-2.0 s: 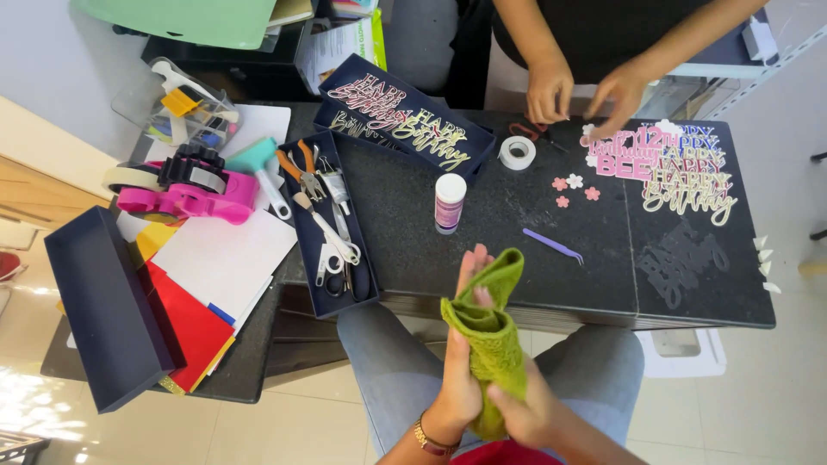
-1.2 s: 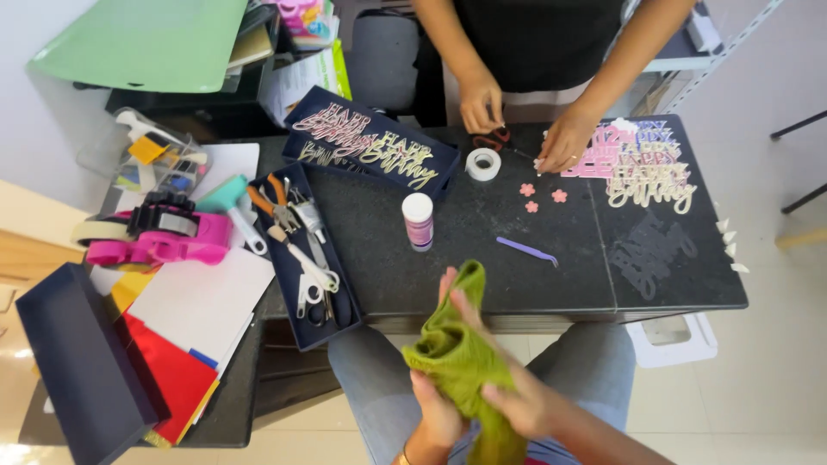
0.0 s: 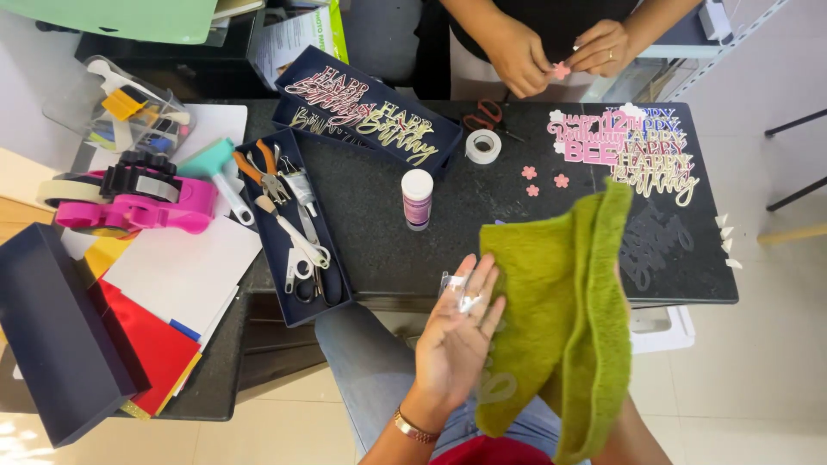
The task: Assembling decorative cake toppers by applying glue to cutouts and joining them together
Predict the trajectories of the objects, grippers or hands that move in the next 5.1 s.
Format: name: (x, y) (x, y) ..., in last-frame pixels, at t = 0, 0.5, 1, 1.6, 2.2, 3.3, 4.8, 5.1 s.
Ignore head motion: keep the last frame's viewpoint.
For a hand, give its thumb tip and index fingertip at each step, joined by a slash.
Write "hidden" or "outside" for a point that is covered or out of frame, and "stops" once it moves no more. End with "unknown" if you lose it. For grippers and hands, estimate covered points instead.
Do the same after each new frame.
green cloth: (558, 316) (516, 320) (508, 349) (300, 288) (157, 282) stops
clear plastic Happy Birthday cutout: (463, 310) (459, 299) (332, 378) outside (225, 426) (459, 390) stops
left hand: (466, 313)/(472, 259) (453, 309)/(473, 257) (415, 300)/(435, 254) outside/(122, 427) (156, 433)/(216, 330) (504, 381)/(437, 300) (484, 416)/(453, 263) (482, 416)/(454, 263)
right hand: (565, 276)/(519, 242) (515, 373)/(496, 308) (538, 372)/(528, 340) (215, 293)/(214, 254) (290, 427)/(282, 395) (505, 399)/(491, 368) (526, 413)/(517, 397) (512, 410)/(517, 407)

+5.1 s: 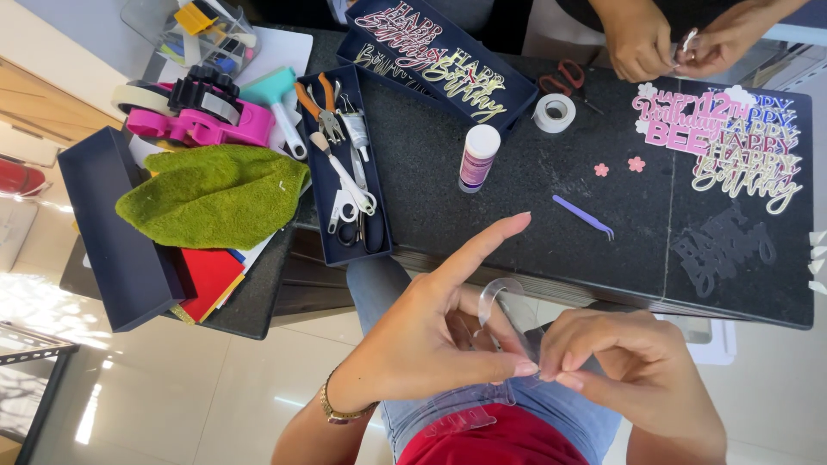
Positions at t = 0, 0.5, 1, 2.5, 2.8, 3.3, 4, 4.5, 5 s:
clear plastic Happy Birthday cutout: (510, 349) (529, 350) (526, 338) (524, 346) (524, 342) (537, 334) (554, 309) (563, 302) (555, 312)
left hand: (531, 373)/(525, 216) (544, 381)/(539, 231) (551, 368)/(543, 237) (552, 385)/(533, 251) (537, 382)/(529, 263) (543, 378)/(534, 260) (559, 302)/(553, 273) (531, 295)/(537, 274) (541, 294)/(539, 289)
right hand: (557, 376)/(563, 374) (560, 357)/(549, 344) (557, 316)/(553, 339) (532, 331)/(520, 323) (519, 347)/(543, 356) (549, 332)/(526, 327) (582, 334)/(569, 302) (581, 324)/(587, 302) (577, 341)/(578, 317)

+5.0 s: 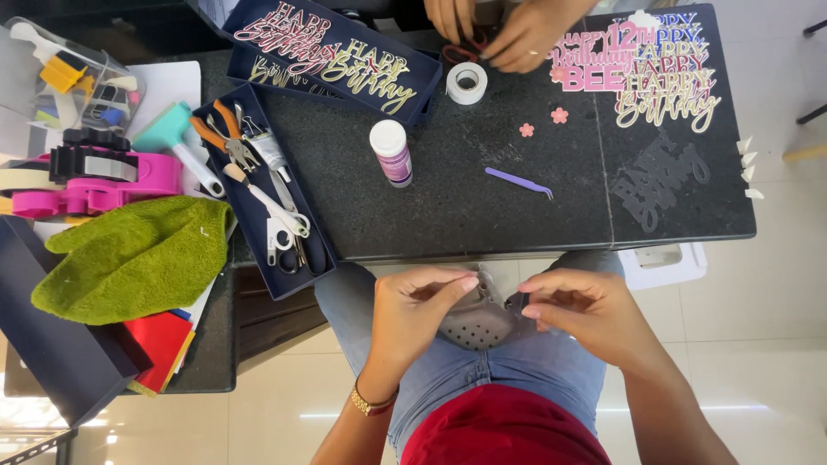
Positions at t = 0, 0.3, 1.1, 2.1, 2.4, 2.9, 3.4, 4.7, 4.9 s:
clear plastic Happy Birthday cutout: (494, 294) (482, 302) (475, 219) (475, 206) stops
left hand: (476, 279)/(473, 274) (451, 265)/(463, 279) (420, 250)/(423, 241) (453, 249)/(462, 245) (455, 249)/(460, 246) (421, 252)/(426, 267) (412, 219)/(421, 227) (288, 55)/(275, 63) (263, 40)/(254, 42)
right hand: (524, 315)/(520, 291) (512, 323)/(506, 300) (482, 210)/(479, 197) (548, 189)/(539, 185) (552, 191)/(542, 190) (555, 192)/(544, 190) (549, 198)/(543, 196) (543, 207)/(542, 223) (544, 205)/(542, 222)

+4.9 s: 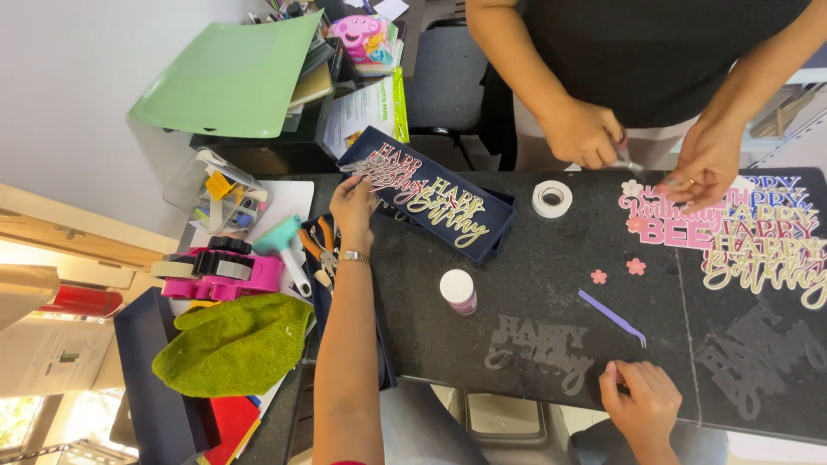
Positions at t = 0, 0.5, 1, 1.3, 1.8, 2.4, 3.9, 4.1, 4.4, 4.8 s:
red and white Happy Birthday cutout: (385, 169) (376, 226) (489, 390) (504, 405) (500, 436) (515, 401) (283, 457) (281, 448) (276, 455) (303, 446)
pink glue bottle with white cap: (459, 292) (459, 292) (459, 292) (459, 292) (459, 292) (459, 292) (464, 290) (445, 281) (385, 250) (380, 258)
left hand: (367, 180)/(360, 180) (362, 255)/(340, 230) outside/(398, 429) outside/(421, 415) outside (468, 455)/(439, 378) outside/(273, 424) outside/(273, 416) outside/(269, 421) (286, 454)/(298, 417)
right hand: (616, 363)/(614, 380) (604, 366)/(598, 366) (538, 418)/(535, 408) (549, 455)/(551, 436) (550, 462)/(549, 433) (551, 439)/(553, 433) (446, 310)/(459, 280) (424, 303)/(440, 272) (370, 275)/(386, 240) (341, 292)/(331, 276)

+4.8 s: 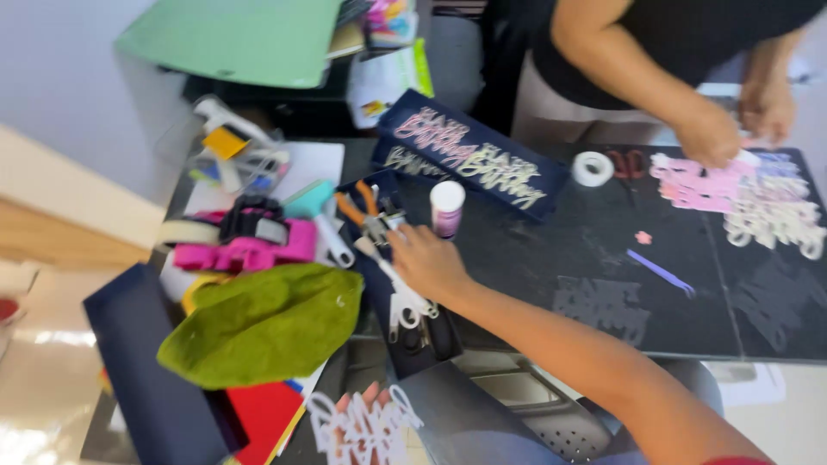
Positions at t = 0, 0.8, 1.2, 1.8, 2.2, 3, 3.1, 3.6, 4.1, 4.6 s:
red and white Happy Birthday cutout: (362, 426) (364, 427) (473, 403) (550, 396) (549, 389) (529, 386) (531, 382) (538, 383) (549, 382) (517, 390)
glue tube with binder clip: (398, 226) (432, 276) (635, 375) (653, 304) (641, 304) (638, 309) (661, 305) (796, 147) outside (698, 308)
left hand: (344, 437)/(349, 396) (352, 395)/(393, 416) (469, 380)/(491, 384) (566, 401)/(526, 352) (566, 394)/(527, 347) (530, 366)/(515, 352) (536, 366)/(523, 351) (535, 343)/(536, 330) (535, 375)/(535, 346) (506, 385)/(506, 354)
right hand: (400, 254)/(390, 236) (453, 296)/(444, 260) (659, 378)/(644, 366) (664, 310)/(686, 316) (659, 314)/(673, 311) (656, 316)/(674, 315) (674, 308)/(693, 308) (806, 153)/(786, 161) (814, 230)/(812, 240) (703, 294)/(688, 304)

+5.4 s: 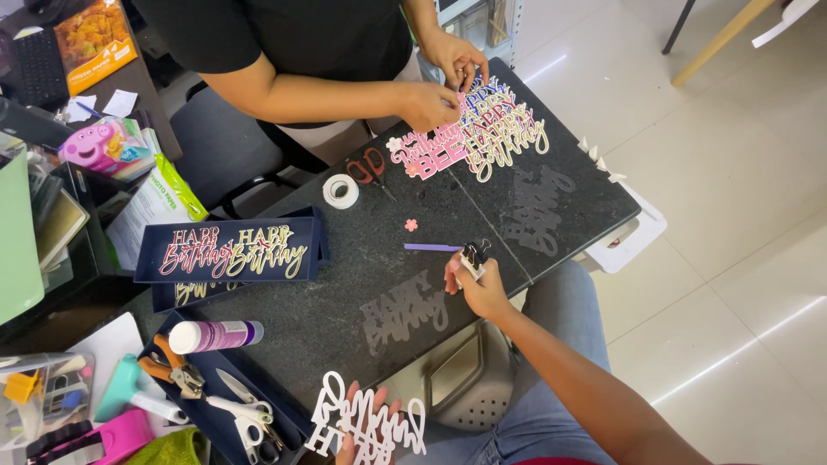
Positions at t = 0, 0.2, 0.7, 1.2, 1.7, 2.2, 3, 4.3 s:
red and white Happy Birthday cutout: (366, 418) (366, 418) (368, 417) (374, 413) (381, 405) stops
left hand: (342, 427)/(355, 388) (343, 427)/(356, 387) (344, 423)/(356, 387) (354, 415)/(364, 383) (368, 405)/(376, 376) (371, 407)/(378, 375) (373, 406)/(379, 374) (383, 412)/(390, 377)

